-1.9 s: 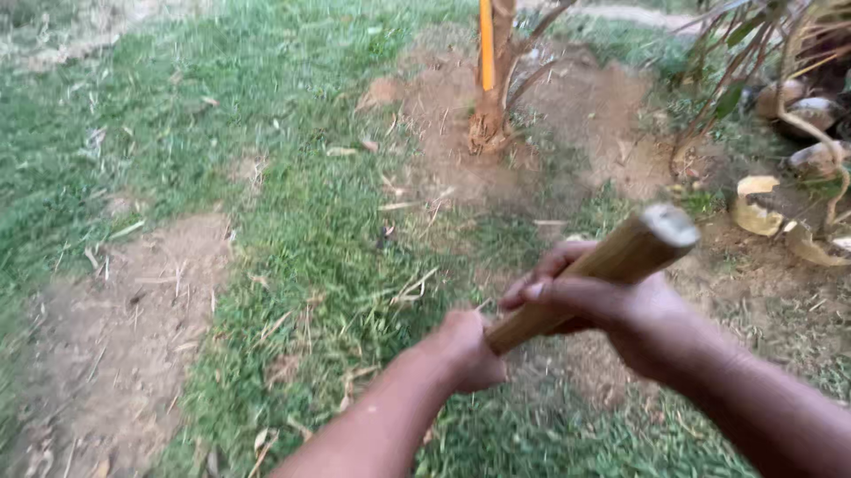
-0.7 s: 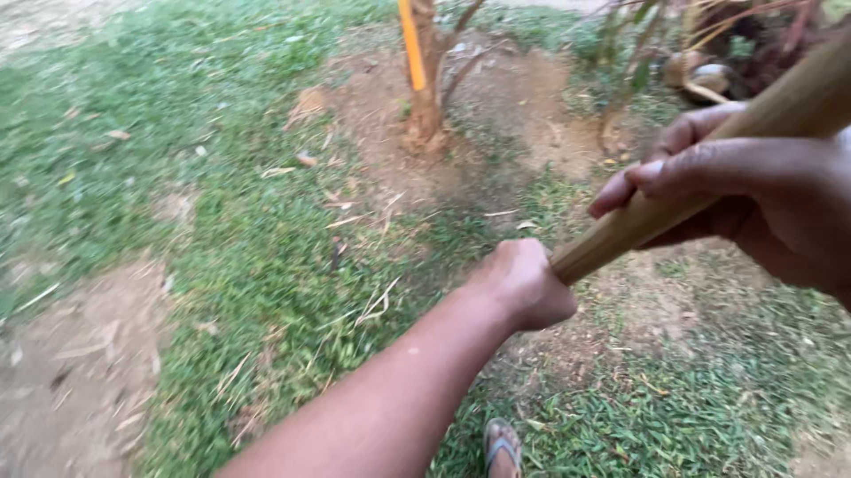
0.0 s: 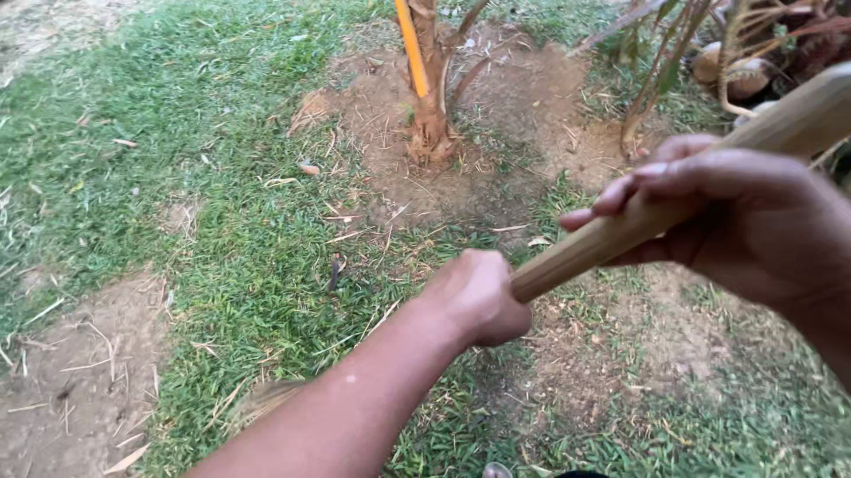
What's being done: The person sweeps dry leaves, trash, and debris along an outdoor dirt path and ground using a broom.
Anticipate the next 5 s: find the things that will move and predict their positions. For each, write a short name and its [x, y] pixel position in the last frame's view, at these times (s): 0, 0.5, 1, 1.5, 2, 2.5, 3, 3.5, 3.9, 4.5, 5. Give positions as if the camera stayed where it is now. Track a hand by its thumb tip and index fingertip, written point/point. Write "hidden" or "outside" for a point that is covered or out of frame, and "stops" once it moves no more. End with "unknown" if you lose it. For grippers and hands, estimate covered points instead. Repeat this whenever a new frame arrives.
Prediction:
wooden-handled broom: [529, 281] [440, 283] [359, 285] [236, 406] [274, 383] [223, 313] [238, 414] [169, 351] [170, 413] [391, 167] [405, 112]
left hand: [510, 312]/[503, 301] [440, 304]/[454, 275] [370, 324]/[374, 314] [269, 422]/[290, 407] [305, 408]/[327, 378] [264, 344]/[283, 323] [242, 449]/[266, 428] [212, 384]/[231, 367] [187, 444]/[198, 435] [421, 200]/[429, 187] [404, 153]/[402, 154]
right hand: [659, 175]/[645, 187] [441, 263]/[445, 256] [364, 177]/[377, 185] [190, 375]/[216, 369] [214, 370]/[246, 358] [151, 238]/[167, 255] [243, 374]/[251, 368] [86, 297]/[106, 299] [168, 307]/[188, 312] [361, 125]/[375, 125] [452, 6]/[453, 14]

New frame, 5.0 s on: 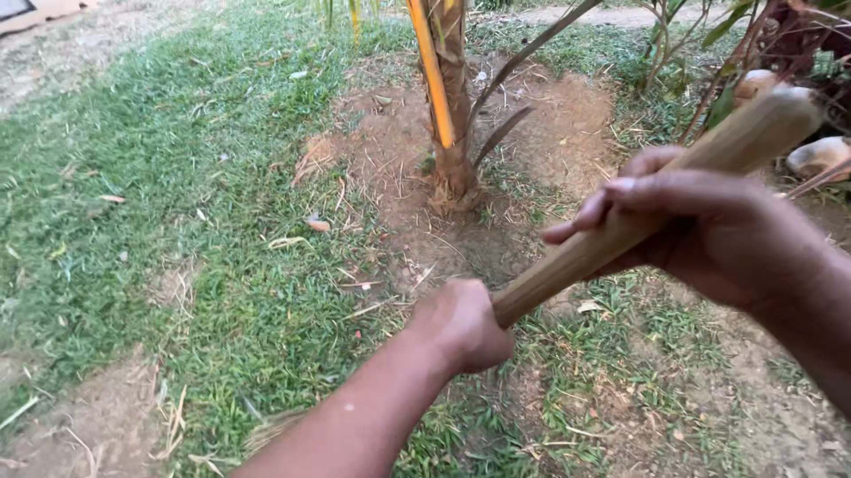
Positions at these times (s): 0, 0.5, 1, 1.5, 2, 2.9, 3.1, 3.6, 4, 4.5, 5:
wooden-handled broom: [512, 303] [438, 229] [410, 144] [356, 202] [337, 159] [277, 269] [272, 261] [300, 421] [285, 477] outside [161, 458]
left hand: [494, 336]/[482, 322] [460, 254]/[467, 247] [413, 182]/[411, 182] [353, 237]/[353, 239] [353, 188]/[367, 189] [297, 285]/[307, 280] [286, 296]/[287, 287] [324, 427]/[331, 422] outside/[306, 477] outside [220, 451]/[238, 435]
right hand: [625, 194]/[622, 202] [439, 206]/[449, 211] [466, 12]/[467, 32] [399, 116]/[407, 123] [326, 127]/[335, 135] [261, 232]/[272, 231] [274, 203]/[292, 201] [303, 402]/[319, 394] [312, 388]/[323, 401] outside outside

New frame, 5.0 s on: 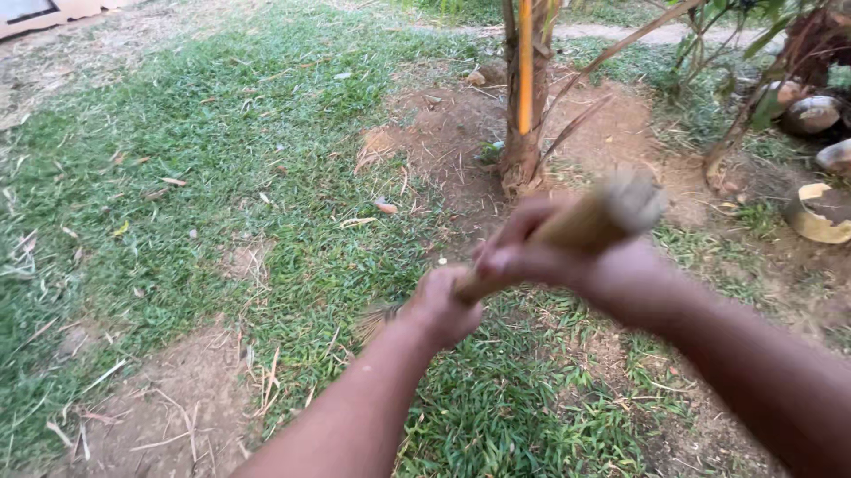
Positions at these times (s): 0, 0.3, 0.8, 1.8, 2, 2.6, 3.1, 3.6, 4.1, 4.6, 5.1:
wooden-handled broom: [469, 285] [436, 379] [451, 334] [447, 354] [503, 312] [479, 253] [525, 119] [501, 98] [488, 76] [490, 17] [462, 25]
left hand: [474, 303]/[477, 297] [423, 409]/[420, 399] [452, 360]/[456, 349] [442, 388]/[441, 378] [487, 353]/[474, 345] [470, 283]/[470, 280] [522, 156]/[523, 157] [492, 139]/[486, 140] [494, 109]/[502, 114] [489, 59]/[494, 62] [451, 66]/[454, 72]
right hand: [500, 270]/[506, 269] [484, 290]/[485, 300] [470, 289]/[478, 284] [490, 270]/[496, 276] [605, 152]/[600, 196] [541, 182]/[539, 187] [579, 51]/[576, 59] [559, 2]/[559, 14] [489, 23]/[494, 29] outside outside

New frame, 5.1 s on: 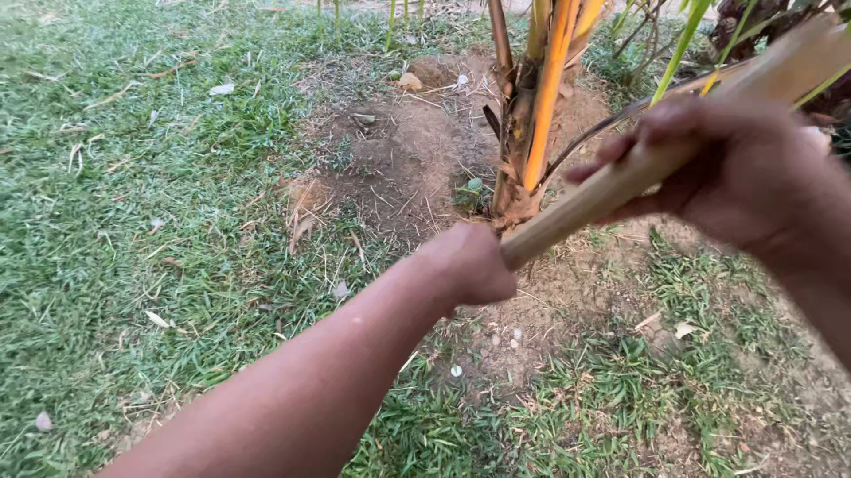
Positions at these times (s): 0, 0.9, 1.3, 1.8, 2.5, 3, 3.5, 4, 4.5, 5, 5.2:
wooden-handled broom: [521, 246] [397, 285] [360, 466] outside outside outside outside outside outside outside hidden
left hand: [491, 287]/[483, 275] [383, 325]/[373, 308] outside/[354, 457] outside outside outside outside outside outside outside outside
right hand: [657, 121]/[652, 136] [477, 173]/[465, 193] [398, 417]/[395, 412] outside outside unknown

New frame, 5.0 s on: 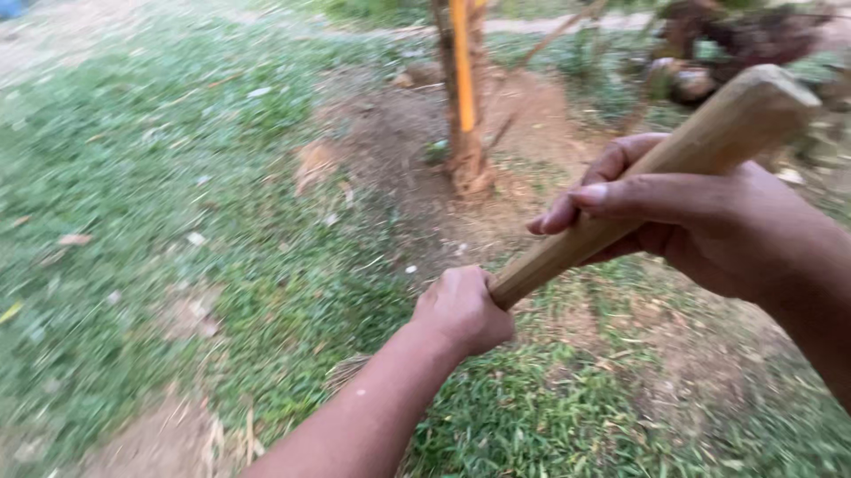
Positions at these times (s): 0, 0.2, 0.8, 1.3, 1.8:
wooden-handled broom: [509, 287] [644, 272] outside hidden hidden
left hand: [502, 316]/[495, 303] [616, 300]/[609, 288] outside unknown
right hand: [603, 193]/[593, 201] [779, 183]/[749, 183] unknown

